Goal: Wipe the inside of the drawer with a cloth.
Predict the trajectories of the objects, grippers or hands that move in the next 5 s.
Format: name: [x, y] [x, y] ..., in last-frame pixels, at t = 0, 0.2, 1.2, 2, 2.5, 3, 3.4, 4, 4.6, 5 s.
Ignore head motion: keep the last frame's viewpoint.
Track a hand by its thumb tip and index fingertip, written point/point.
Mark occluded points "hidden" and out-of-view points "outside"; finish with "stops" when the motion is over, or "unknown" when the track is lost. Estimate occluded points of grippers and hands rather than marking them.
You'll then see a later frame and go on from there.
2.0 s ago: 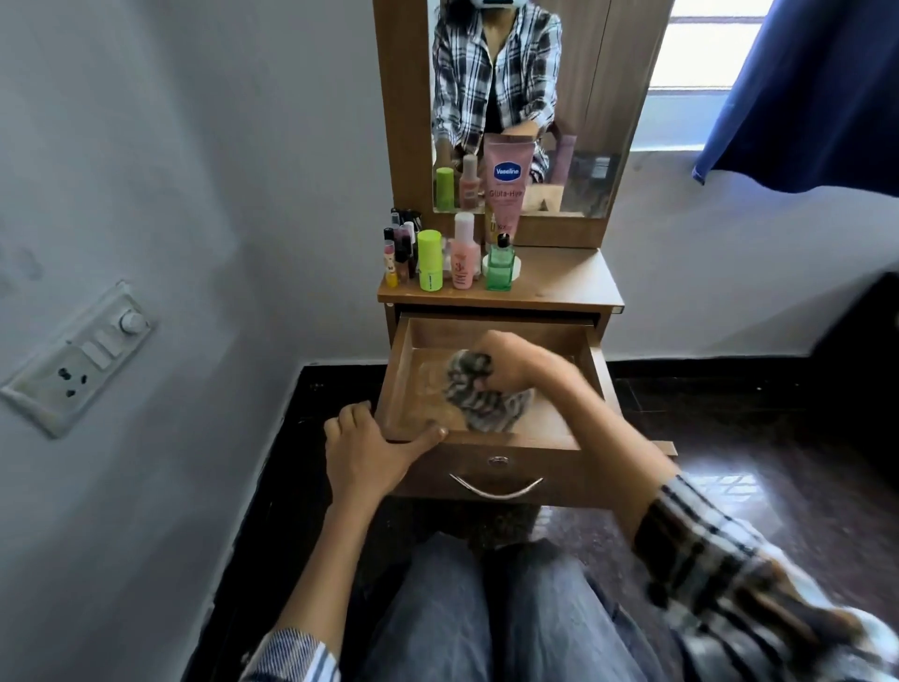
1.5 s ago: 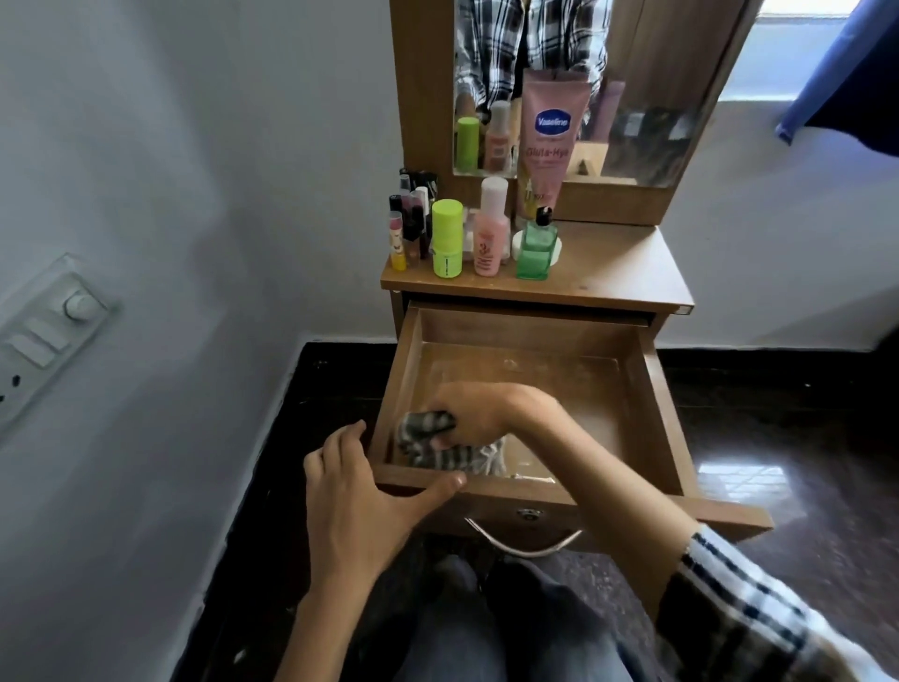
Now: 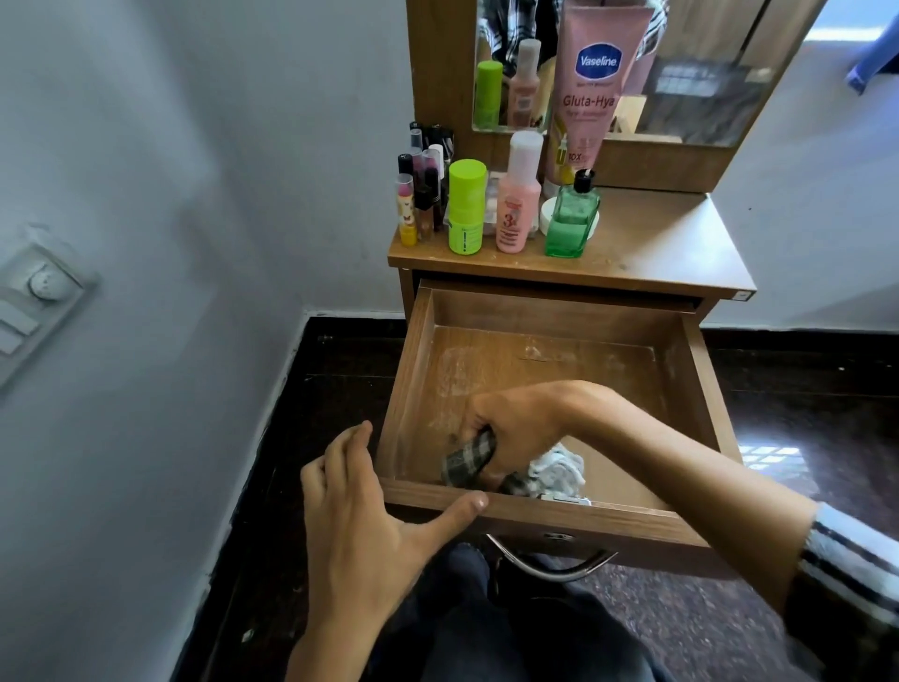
checkered cloth: [517, 475] [464, 464] [516, 470] [672, 463] [641, 478] [674, 491] [617, 484] [690, 501] [716, 476] [696, 403]
left hand: [485, 510]/[367, 415] [486, 509]/[368, 416] [483, 515]/[365, 412] [484, 500]/[359, 418] [598, 503]/[489, 427] [583, 501]/[521, 503] [582, 499]/[517, 506] [580, 503]/[522, 505] [594, 512]/[526, 507] [489, 466]/[469, 472]
right hand: [480, 484]/[466, 483] [424, 472]/[425, 472] [492, 473]/[482, 475] [665, 450]/[660, 443] [648, 495]/[602, 482] [676, 513]/[631, 497] [593, 505]/[578, 495] [688, 500]/[654, 485] [741, 474]/[717, 483] [710, 370]/[708, 355]

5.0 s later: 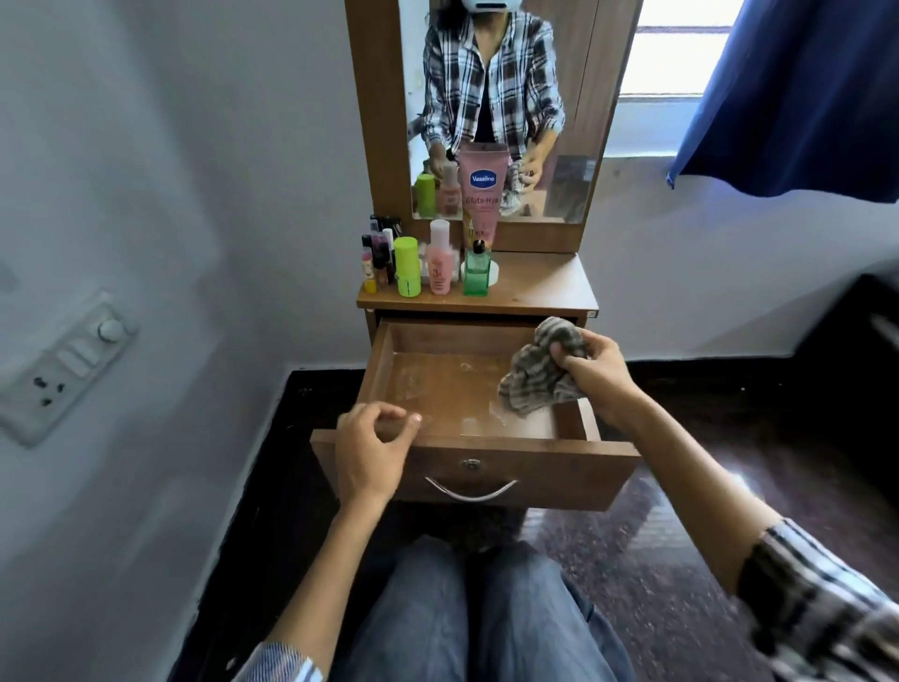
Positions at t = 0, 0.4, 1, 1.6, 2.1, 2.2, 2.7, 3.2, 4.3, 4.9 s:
checkered cloth: [542, 368] [424, 357] [396, 369] [397, 387] [396, 378] [395, 394] [394, 407] [392, 415] [453, 334] [472, 345]
left hand: [420, 416]/[407, 419] [374, 399]/[365, 409] [371, 433]/[357, 429] [370, 424]/[354, 432] [369, 420]/[354, 432] [369, 419]/[354, 432] [370, 420]/[353, 434] [367, 419]/[352, 434] [370, 426]/[353, 431] [372, 434]/[355, 429]
right hand: [548, 349]/[543, 338] [438, 333]/[445, 326] [399, 358]/[393, 352] [400, 361]/[394, 365] [396, 353]/[398, 343] [394, 369]/[392, 367] [394, 379]/[397, 366] [386, 393]/[392, 383] [443, 349]/[441, 351] [469, 377]/[464, 369]

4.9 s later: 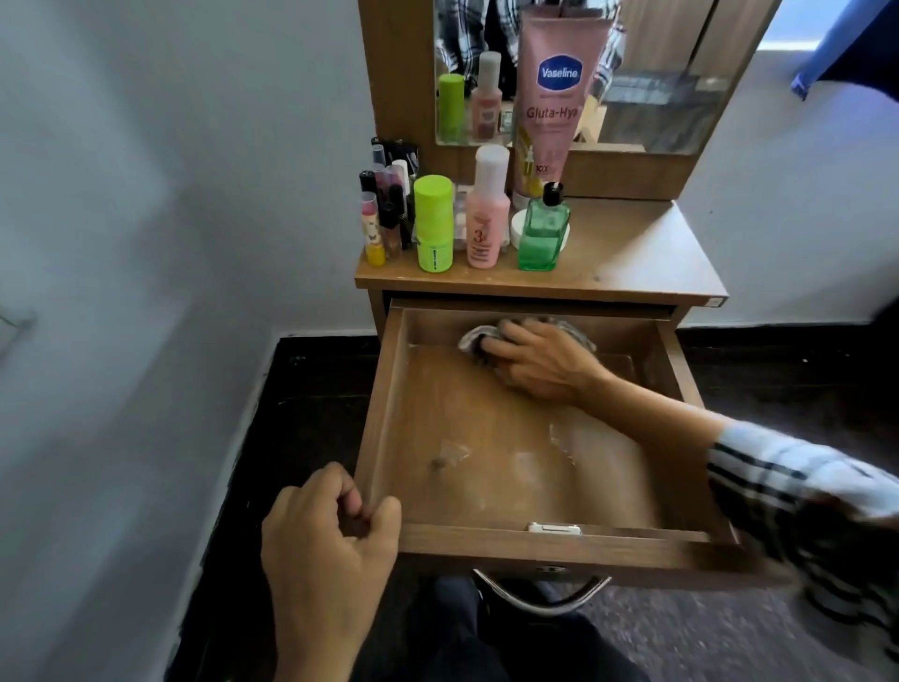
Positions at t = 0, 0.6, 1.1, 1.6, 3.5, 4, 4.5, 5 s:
checkered cloth: [520, 335] [513, 332] [479, 316] [588, 336] [691, 348] [697, 331] [685, 374] [686, 352]
right hand: [515, 381]/[509, 368] [512, 386]/[502, 379] [460, 344]/[455, 343] [595, 390]/[593, 385] [640, 408]/[618, 387] [651, 367]/[645, 358] [655, 437]/[659, 439] [640, 405]/[641, 405]

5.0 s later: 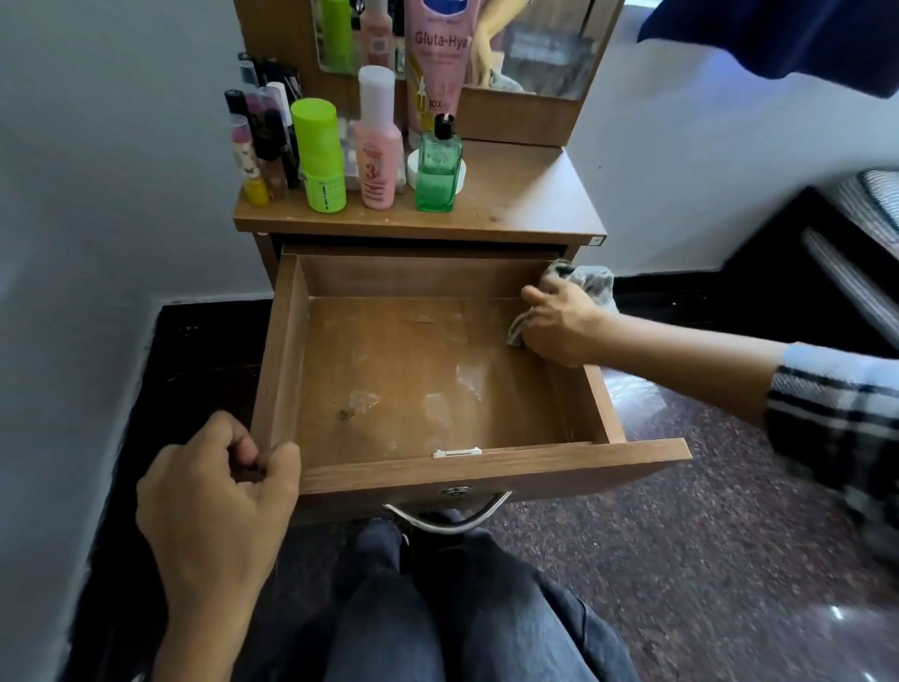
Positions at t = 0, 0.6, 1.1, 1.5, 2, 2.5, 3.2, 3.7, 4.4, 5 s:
checkered cloth: [573, 288] [616, 403] [490, 338] [365, 326] [404, 319] [506, 316] [451, 343] [384, 334] [491, 298] [466, 351]
right hand: [536, 340]/[537, 341] [604, 406]/[576, 428] [476, 298]/[439, 278] [349, 336]/[335, 296] [337, 305]/[338, 275] [470, 310]/[472, 286] [403, 306]/[419, 288] [319, 329]/[315, 279] [488, 309]/[481, 291] [441, 308]/[464, 289]

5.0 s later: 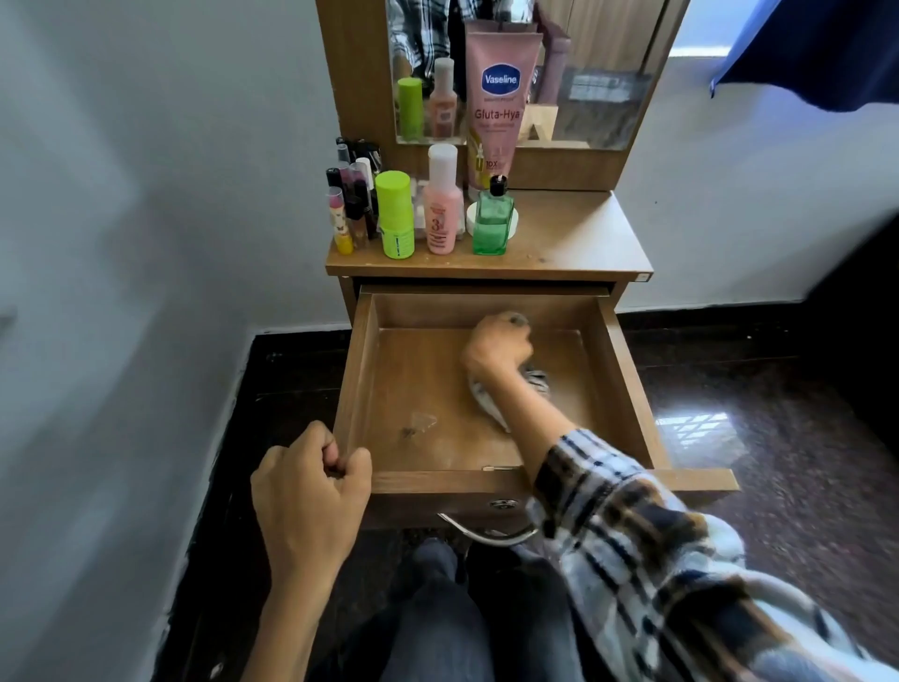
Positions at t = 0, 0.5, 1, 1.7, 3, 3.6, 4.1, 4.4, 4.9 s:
checkered cloth: [517, 380] [423, 368] [582, 360] [562, 445] [428, 427] [444, 421] [454, 341] [446, 352] [441, 424]
right hand: [494, 340]/[516, 322] [403, 362]/[399, 338] [556, 348]/[548, 321] [560, 413]/[579, 401] [432, 451]/[418, 445] [451, 441]/[435, 437] [405, 346]/[397, 338] [396, 372]/[387, 354] [442, 456]/[431, 445]

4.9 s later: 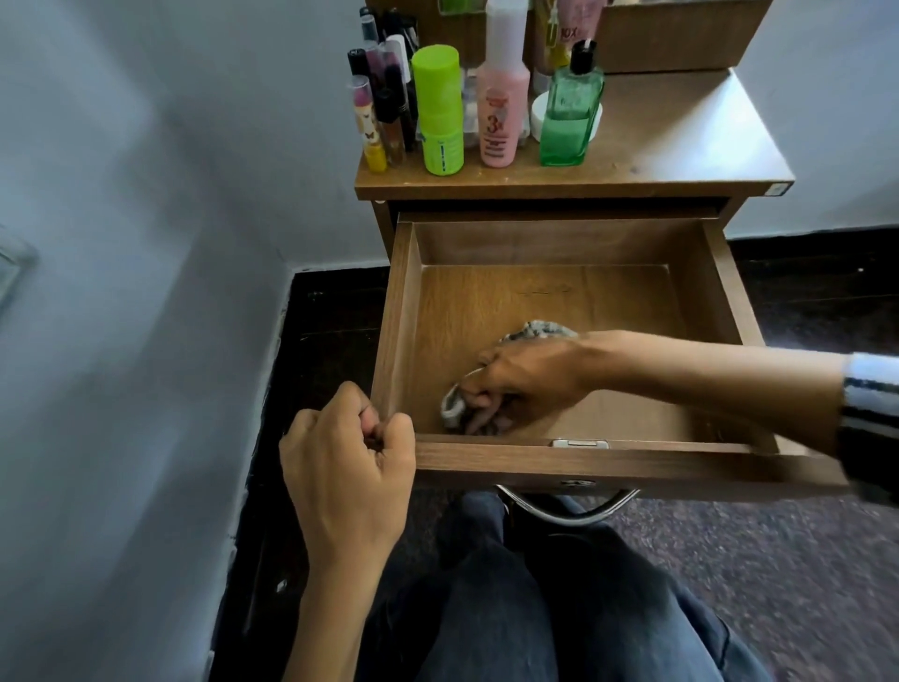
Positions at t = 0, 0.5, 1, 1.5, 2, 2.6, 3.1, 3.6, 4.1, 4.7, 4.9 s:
checkered cloth: [494, 380] [458, 376] [485, 391] [492, 420] [582, 411] [495, 421] [611, 407] [525, 404] [523, 331] [563, 341] [581, 379]
right hand: [496, 416]/[484, 405] [440, 384]/[411, 379] [454, 360]/[430, 335] [456, 405]/[412, 428] [551, 404]/[506, 428] [467, 405]/[402, 418] [563, 379]/[530, 395] [469, 429]/[443, 428] [477, 310]/[490, 268] [542, 302]/[570, 270] [558, 374]/[602, 330]

